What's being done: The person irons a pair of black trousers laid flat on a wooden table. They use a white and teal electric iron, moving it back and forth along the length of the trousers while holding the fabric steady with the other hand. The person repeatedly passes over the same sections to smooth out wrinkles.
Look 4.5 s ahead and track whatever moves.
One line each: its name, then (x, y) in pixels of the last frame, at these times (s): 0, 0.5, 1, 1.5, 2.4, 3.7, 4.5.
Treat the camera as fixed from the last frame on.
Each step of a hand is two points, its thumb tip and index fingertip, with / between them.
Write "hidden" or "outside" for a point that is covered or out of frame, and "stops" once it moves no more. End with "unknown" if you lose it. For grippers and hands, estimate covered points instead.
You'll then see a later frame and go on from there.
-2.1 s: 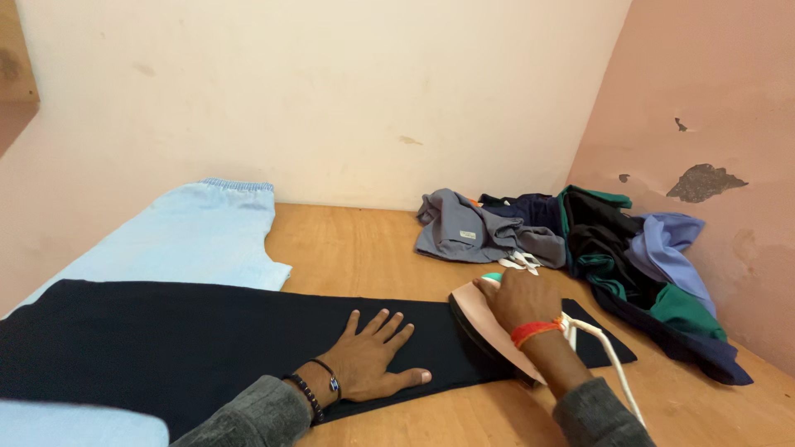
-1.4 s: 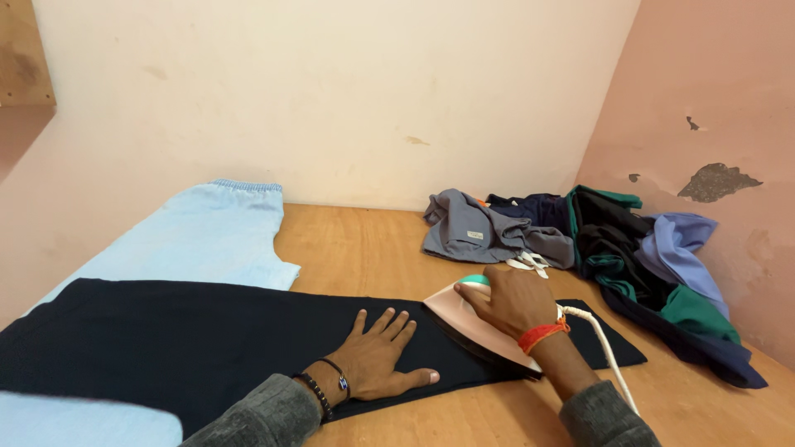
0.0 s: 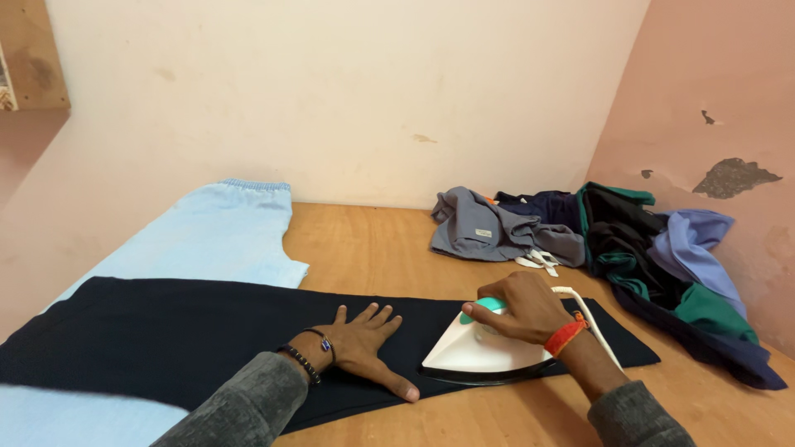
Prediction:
white and teal electric iron: (491, 340) (466, 345) (458, 343) (418, 344) (357, 356) (348, 308) (334, 335)
left hand: (405, 399)/(392, 324) (403, 400)/(390, 324) (310, 410)/(334, 323) (273, 416)/(297, 324) (224, 434)/(261, 326) (265, 329)/(263, 303) (272, 320)/(272, 293)
right hand: (465, 308)/(484, 313) (442, 310)/(457, 313) (432, 303)/(448, 303) (393, 306)/(417, 315) (326, 318)/(363, 328) (313, 293)/(354, 283) (295, 327)/(343, 310)

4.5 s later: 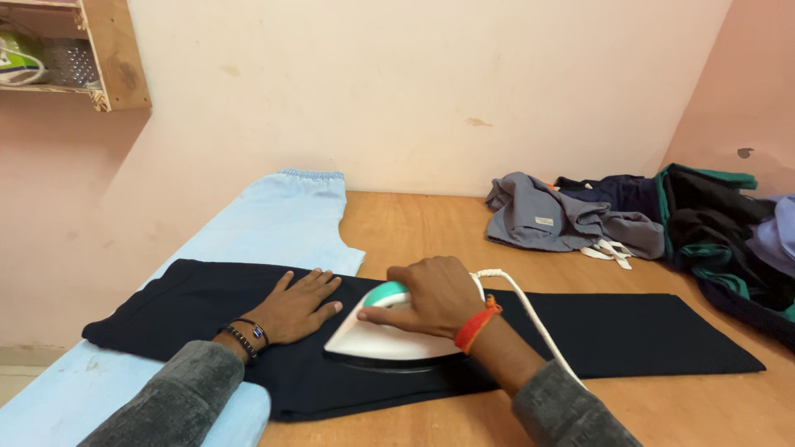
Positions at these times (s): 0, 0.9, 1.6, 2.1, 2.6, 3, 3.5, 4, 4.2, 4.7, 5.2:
white and teal electric iron: (396, 327) (410, 349) (415, 303) (409, 316) (402, 314) (407, 346) (475, 353) (545, 318) (553, 318) (544, 323) (560, 321)
left hand: (335, 308)/(334, 282) (335, 307)/(332, 280) (331, 304)/(334, 280) (331, 304)/(334, 281) (330, 303)/(332, 279) (331, 303)/(333, 279) (346, 319)/(330, 279) (440, 347)/(413, 295) (491, 361)/(455, 297) (488, 354)/(456, 298) (488, 363)/(457, 306)
right hand: (359, 317)/(405, 301) (375, 340)/(419, 321) (375, 278)/(423, 276) (371, 299)/(416, 290) (365, 297)/(410, 293) (371, 333)/(404, 312) (441, 337)/(465, 318) (512, 273)/(550, 285) (521, 262)/(549, 257) (534, 296)/(521, 254) (554, 294)/(546, 258)

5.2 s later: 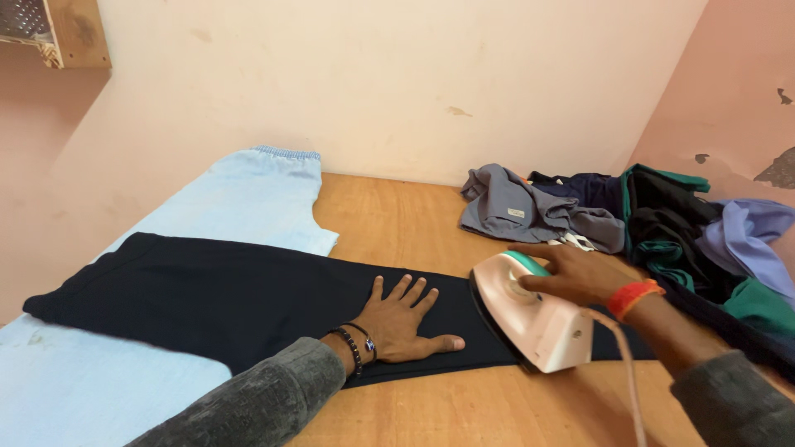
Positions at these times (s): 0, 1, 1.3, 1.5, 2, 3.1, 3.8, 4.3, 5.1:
white and teal electric iron: (528, 309) (610, 310) (628, 316) (647, 321) (644, 308) (617, 314) (563, 312) (521, 314) (520, 281)
right hand: (524, 283)/(518, 249) (603, 286)/(595, 254) (621, 295)/(610, 258) (638, 298)/(635, 262) (634, 286)/(630, 253) (606, 282)/(604, 256) (552, 278)/(550, 250) (505, 278)/(503, 249) (523, 262)/(509, 231)

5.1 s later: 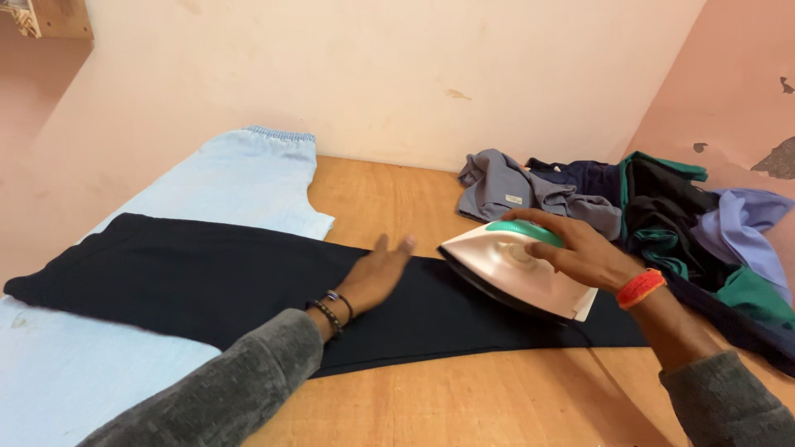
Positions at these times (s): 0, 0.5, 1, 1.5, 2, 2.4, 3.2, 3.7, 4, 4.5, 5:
white and teal electric iron: (519, 268) (488, 284) (482, 273) (471, 265) (470, 286) (492, 303) (466, 311) (447, 313) (431, 321) (405, 327) (412, 323)
left hand: (413, 240)/(382, 236) (398, 232)/(373, 236) (399, 236)/(370, 237) (401, 240)/(368, 234) (399, 233)/(367, 231) (412, 270)/(383, 234) (384, 308)/(365, 262) (340, 355)/(343, 270) (318, 367)/(337, 275) (306, 371)/(334, 278) (284, 381)/(314, 282)
right hand: (524, 250)/(510, 218) (488, 264)/(469, 236) (478, 252)/(463, 223) (460, 241)/(456, 213) (446, 254)/(470, 261) (472, 263)/(484, 270) (448, 271)/(466, 274) (427, 273)/(445, 276) (410, 279)/(430, 278) (382, 286)/(407, 284) (388, 282)/(412, 280)

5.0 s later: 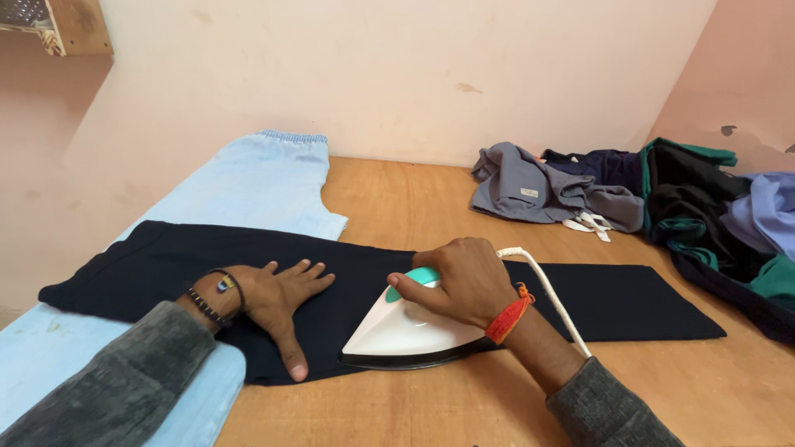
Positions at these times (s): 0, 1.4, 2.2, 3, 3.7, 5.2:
white and teal electric iron: (417, 320) (385, 294) (391, 255) (377, 285) (353, 321) (379, 292)
left hand: (294, 380)/(323, 281) (272, 382)/(301, 277) (269, 383)/(297, 279) (309, 281)/(305, 262) (313, 280)/(299, 259) (296, 267)/(300, 251)
right hand: (391, 281)/(417, 278) (356, 260)/(393, 264) (357, 213)/(405, 240) (338, 245)/(391, 263) (320, 284)/(356, 275) (347, 256)/(398, 268)

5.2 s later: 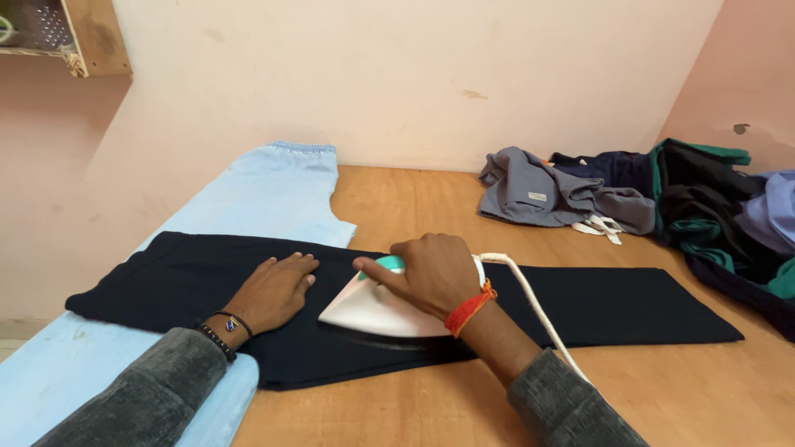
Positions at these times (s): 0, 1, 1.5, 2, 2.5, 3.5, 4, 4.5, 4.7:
white and teal electric iron: (391, 303) (405, 267) (388, 296) (380, 322) (477, 317) (439, 322) (524, 320) (411, 331) (402, 331)
right hand: (358, 268)/(409, 279) (390, 241)/(406, 230) (367, 268)/(393, 261) (354, 301)/(386, 284) (457, 290)/(481, 281) (419, 301)/(442, 283) (505, 293)/(526, 277) (386, 309)/(417, 291) (378, 311)/(410, 292)

